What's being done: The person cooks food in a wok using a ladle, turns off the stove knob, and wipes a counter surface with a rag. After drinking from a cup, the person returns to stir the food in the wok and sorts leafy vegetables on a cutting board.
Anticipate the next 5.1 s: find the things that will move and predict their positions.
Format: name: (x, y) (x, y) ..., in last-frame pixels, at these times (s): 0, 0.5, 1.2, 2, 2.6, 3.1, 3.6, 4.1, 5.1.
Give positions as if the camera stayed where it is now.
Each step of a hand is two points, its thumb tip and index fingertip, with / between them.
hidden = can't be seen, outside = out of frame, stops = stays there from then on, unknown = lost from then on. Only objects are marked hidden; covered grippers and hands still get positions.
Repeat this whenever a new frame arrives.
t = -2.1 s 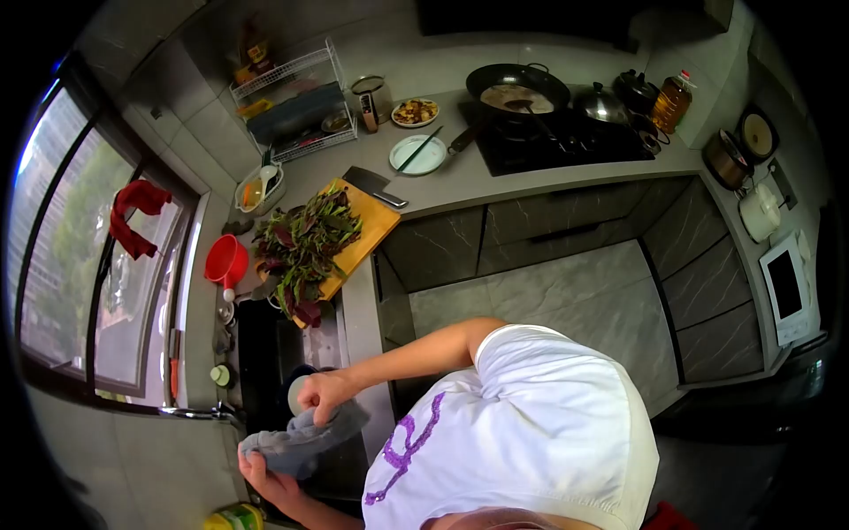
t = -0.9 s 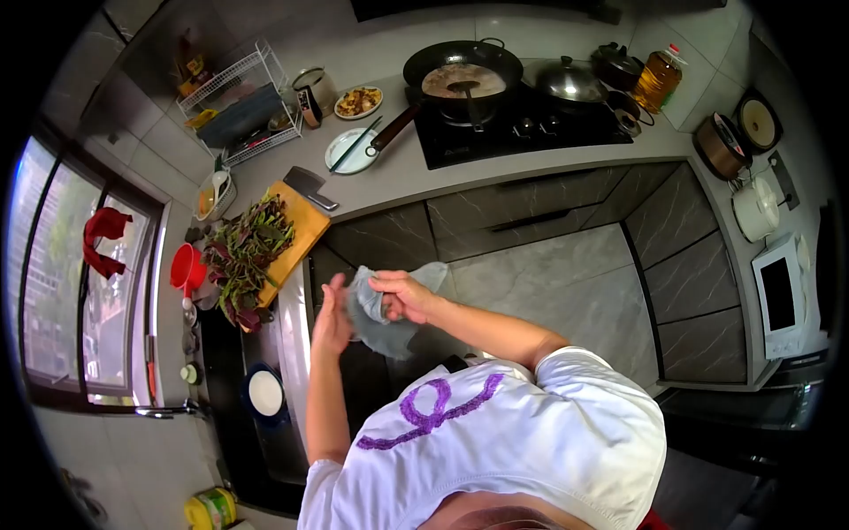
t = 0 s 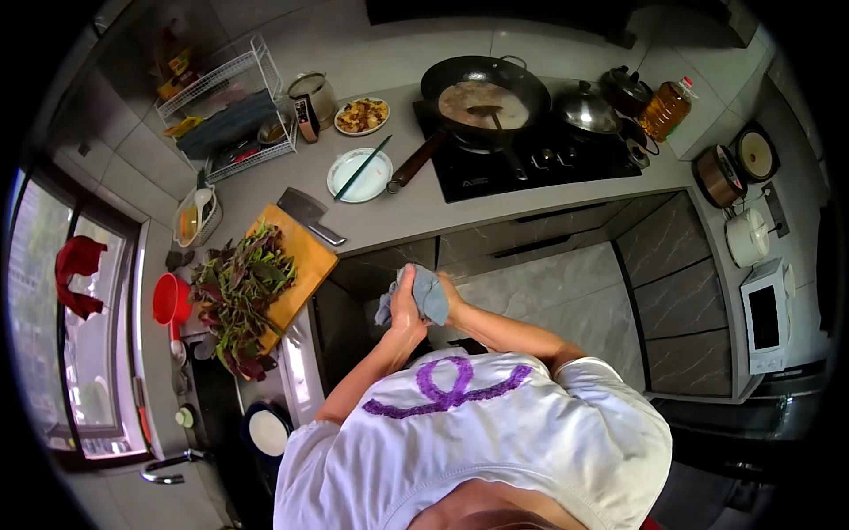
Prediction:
gray-blue rag: (419, 295) (389, 270) (402, 225) (406, 217) stops
long-handled metal ladle: (499, 130) (499, 130) (525, 89) (523, 93) (519, 75) (508, 68) (471, 94) (487, 95) (519, 79)
left hand: (406, 265)/(422, 273) (390, 249)/(391, 239) (402, 181)/(404, 194) (398, 175)/(399, 184) (401, 174)/(404, 182) stops
right hand: (421, 266)/(407, 278) (493, 199)/(490, 182) (549, 90)/(546, 83) (560, 76)/(555, 79) (540, 58)/(538, 60) (545, 50)/(540, 51) (491, 100)/(487, 96) (495, 114)/(492, 105) (548, 71)/(543, 71)

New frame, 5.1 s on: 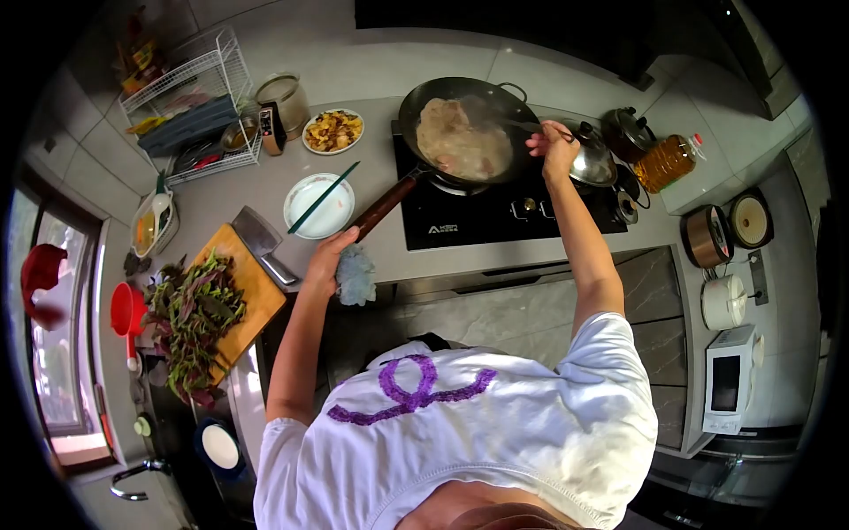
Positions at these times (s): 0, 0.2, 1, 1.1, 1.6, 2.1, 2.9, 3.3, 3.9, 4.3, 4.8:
long-handled metal ladle: (512, 122) (504, 116) (501, 112) (500, 115) (496, 125) (487, 131) (490, 144) (506, 125) (550, 133) (544, 144) (506, 162)
right hand: (547, 124)/(542, 122) (541, 118)/(536, 117) (527, 115)/(524, 114) (530, 117)/(527, 116) (539, 121)/(533, 120) (536, 122)/(529, 123) (507, 156)/(503, 155) (521, 146)/(520, 140) (578, 145)/(574, 140) (572, 149)/(567, 148) (564, 166)/(555, 164)

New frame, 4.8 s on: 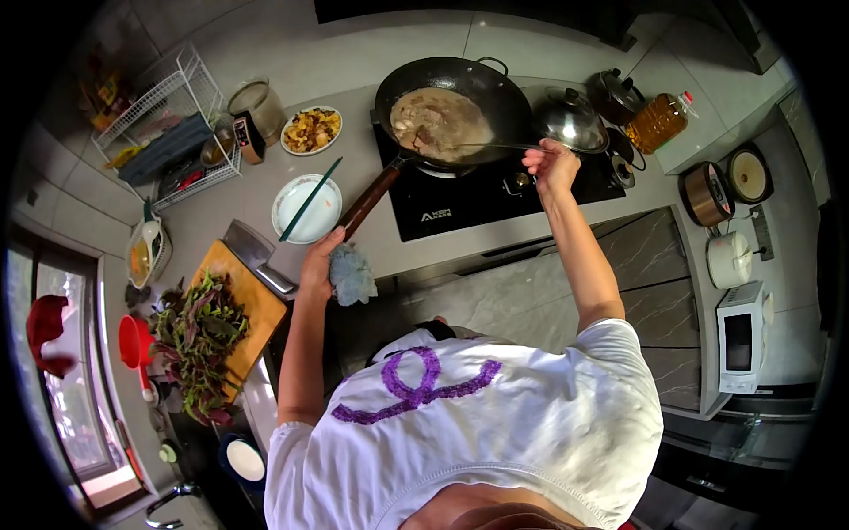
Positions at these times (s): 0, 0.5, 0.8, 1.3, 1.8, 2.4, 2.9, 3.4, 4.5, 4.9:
long-handled metal ladle: (488, 144) (494, 129) (499, 114) (457, 132) (522, 110) (505, 142) (520, 138) (518, 111) (462, 90) (470, 95)
black wok with wooden handle: (451, 111) (452, 113) (452, 113) (452, 114) (450, 116) (454, 117) (454, 119) (450, 125) (443, 130) (443, 131)
right hand: (549, 142)/(539, 140) (543, 132)/(536, 132) (532, 133)/(527, 129) (483, 162)/(481, 157) (554, 136)/(549, 129) (528, 182)/(524, 175) (526, 158)/(523, 150) (546, 99)/(539, 99) (480, 71)/(478, 79) (487, 81)/(483, 86)

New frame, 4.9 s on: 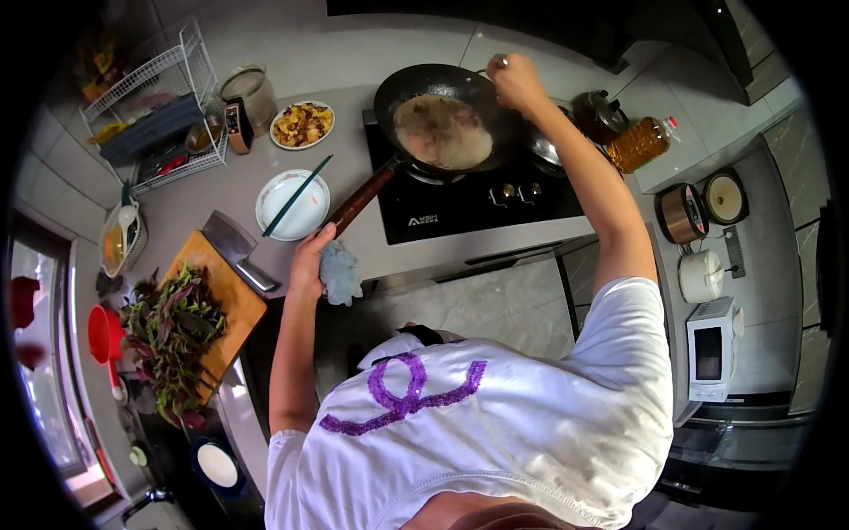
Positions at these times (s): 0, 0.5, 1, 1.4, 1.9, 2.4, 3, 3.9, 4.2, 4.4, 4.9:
long-handled metal ladle: (478, 86) (526, 113) (525, 128) (507, 123) (492, 122) (502, 110) (495, 98) (482, 114) (474, 121) (476, 132) (467, 158)
left hand: (333, 226)/(333, 223) (333, 226)/(337, 227) (333, 224)/(336, 227) (331, 227)/(333, 226) (330, 224)/(335, 228) (332, 225)/(333, 225) (331, 225)/(331, 226) (331, 225)/(331, 224) (331, 224)/(331, 224) (332, 225)/(333, 224) (344, 234)/(350, 238)
right hand: (496, 74)/(491, 79) (550, 113)/(544, 111) (551, 130)/(545, 130) (551, 135)/(546, 134) (547, 134)/(543, 131) (541, 111)/(535, 111) (520, 96)/(514, 96) (503, 139)/(499, 134) (499, 144)/(495, 141) (509, 170)/(504, 163) (486, 229)/(476, 214)

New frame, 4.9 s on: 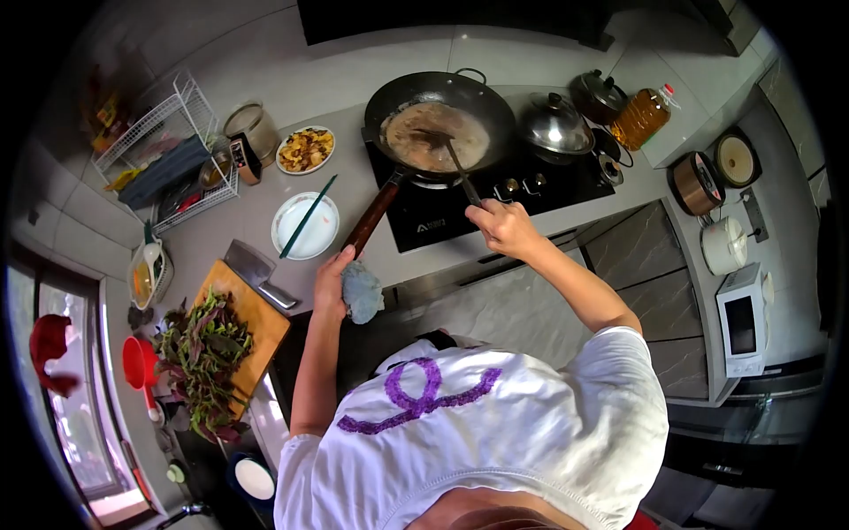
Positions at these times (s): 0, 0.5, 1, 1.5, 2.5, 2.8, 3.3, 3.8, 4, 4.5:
gray-blue rag: (362, 293) (367, 295) (362, 344) (391, 339) (394, 332) (389, 335) (389, 335) (402, 331) (441, 313) (542, 355)
black wok with wooden handle: (438, 126) (443, 126) (459, 116) stops
metal stove knob: (508, 188) (508, 188) (517, 190) (514, 185) (520, 175) (520, 177) stops
left hand: (349, 248)/(357, 251) (351, 252)/(360, 258) (351, 310)/(355, 313) (396, 311)/(395, 318) (398, 302)/(396, 312) (395, 306)/(393, 312) (395, 307)/(393, 313) (411, 299)/(411, 306) (459, 291)/(463, 288) (562, 311)/(554, 331)
right hand: (485, 225)/(471, 212) (456, 235)/(444, 218) (518, 204)/(520, 183) (514, 192)/(515, 174) (519, 182)/(522, 175) (519, 182)/(521, 178) (521, 184)/(522, 181) (521, 211)/(540, 202) (455, 300)/(449, 296) (569, 345)/(555, 347)

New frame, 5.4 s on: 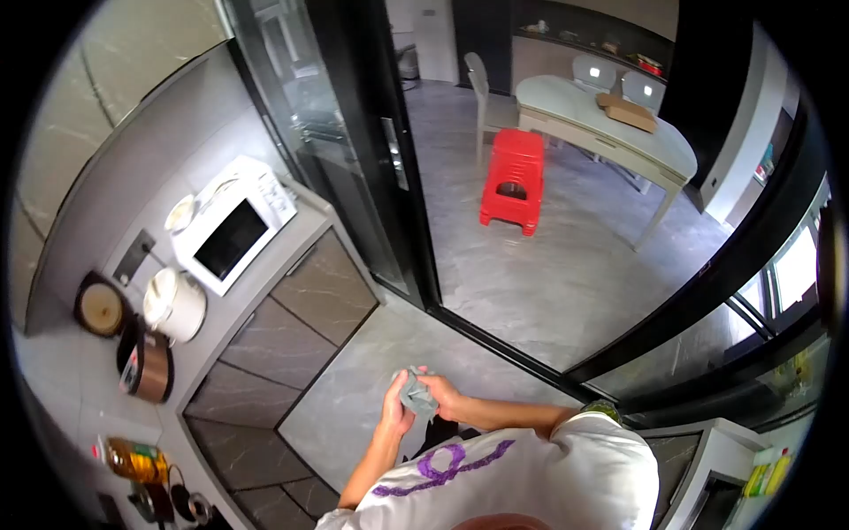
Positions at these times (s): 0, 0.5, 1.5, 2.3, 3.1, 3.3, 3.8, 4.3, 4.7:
gray-blue rag: (418, 395) (479, 288) (619, 185) (716, 200) (751, 194) (758, 196) (762, 196) (773, 202) (780, 197)
left hand: (401, 370)/(422, 371) (481, 261)/(485, 270) (621, 172)/(623, 180) (701, 196)/(699, 195) (751, 187)/(751, 189) (760, 186)/(760, 188) (762, 181)/(761, 183) (768, 189)/(765, 189) (774, 187)/(773, 189)
right hand: (416, 375)/(409, 379) (482, 282)/(478, 282) (621, 188)/(616, 187) (729, 199)/(728, 197) (755, 199)/(754, 198) (760, 208)/(759, 208) (769, 216)/(770, 219) (782, 215)/(781, 216) (790, 207)/(790, 207)

